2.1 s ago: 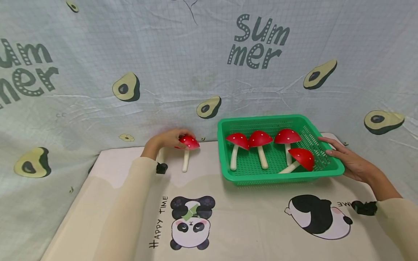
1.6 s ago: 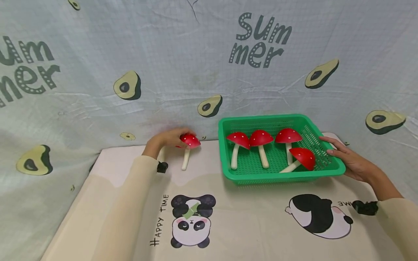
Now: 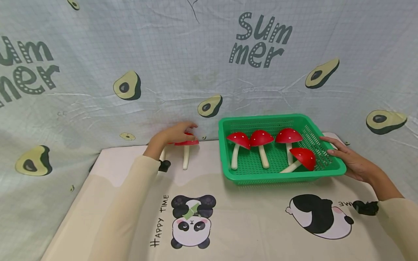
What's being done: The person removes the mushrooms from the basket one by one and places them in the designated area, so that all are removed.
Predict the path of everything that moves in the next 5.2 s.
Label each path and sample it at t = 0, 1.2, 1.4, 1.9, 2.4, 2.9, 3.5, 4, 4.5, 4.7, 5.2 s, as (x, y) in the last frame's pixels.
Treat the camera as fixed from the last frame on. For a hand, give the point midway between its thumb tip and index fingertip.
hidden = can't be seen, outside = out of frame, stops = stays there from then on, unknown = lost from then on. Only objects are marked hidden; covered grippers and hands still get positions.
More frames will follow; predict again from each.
red-capped toy mushroom: (300, 161) (300, 161) (300, 161) (300, 161) (300, 161) (300, 161) (300, 161) (303, 164) (301, 160) (300, 158) (297, 152)
left hand: (194, 133) (250, 134) (254, 134) (266, 134) (277, 138) (286, 142) (299, 152) (304, 159) (308, 157) (307, 156) (305, 151)

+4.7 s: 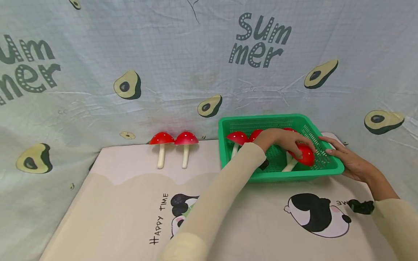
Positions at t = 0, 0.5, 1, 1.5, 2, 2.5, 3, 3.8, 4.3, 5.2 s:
red-capped toy mushroom: (299, 157) (295, 152) (291, 141) (278, 139) (266, 134) (255, 135) (250, 136) (234, 138) (215, 133) (202, 141)
left hand: (306, 155) (303, 150) (300, 136) (288, 133) (273, 126) (262, 127) (258, 128) (242, 130) (222, 125) (207, 133)

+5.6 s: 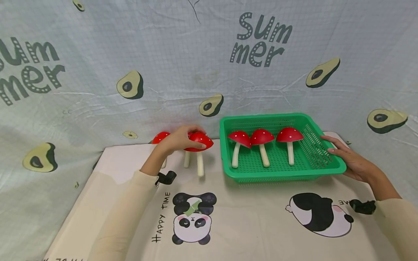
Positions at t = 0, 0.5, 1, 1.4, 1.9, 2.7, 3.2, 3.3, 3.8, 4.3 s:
red-capped toy mushroom: (199, 148) (199, 152) (200, 155) (203, 155) (207, 147) (205, 145) (208, 144) (208, 144) (207, 144) (205, 144)
left hand: (202, 140) (202, 145) (201, 147) (204, 147) (210, 141) (210, 139) (214, 139) stops

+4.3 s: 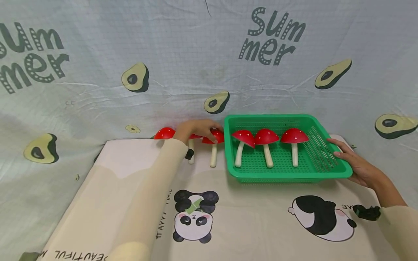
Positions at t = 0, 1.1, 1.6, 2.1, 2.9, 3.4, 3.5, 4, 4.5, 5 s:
left hand: (217, 138) (218, 125) (234, 128) (239, 131) (248, 132) (251, 134) (251, 134) (251, 140) (251, 141) (255, 138)

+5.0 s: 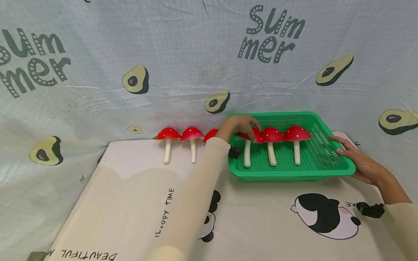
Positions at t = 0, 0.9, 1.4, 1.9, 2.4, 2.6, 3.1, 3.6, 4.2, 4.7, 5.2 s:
red-capped toy mushroom: (249, 140) (252, 136) (247, 134) (235, 136) (227, 138) (222, 139) (212, 142) (195, 154) (191, 156) (184, 156) (173, 158)
left hand: (255, 136) (258, 130) (253, 126) (240, 128) (231, 131) (227, 131) (219, 134) (203, 149) (198, 150) (190, 149) (179, 151)

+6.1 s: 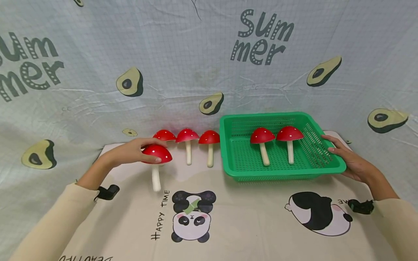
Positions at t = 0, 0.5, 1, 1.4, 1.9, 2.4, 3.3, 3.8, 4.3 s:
red-capped toy mushroom: (155, 162) (151, 164) (152, 165) (154, 164) (152, 167) (153, 172) (155, 178) stops
left hand: (161, 154) (156, 157) (157, 159) (158, 157) (158, 161) (160, 165) (160, 171) stops

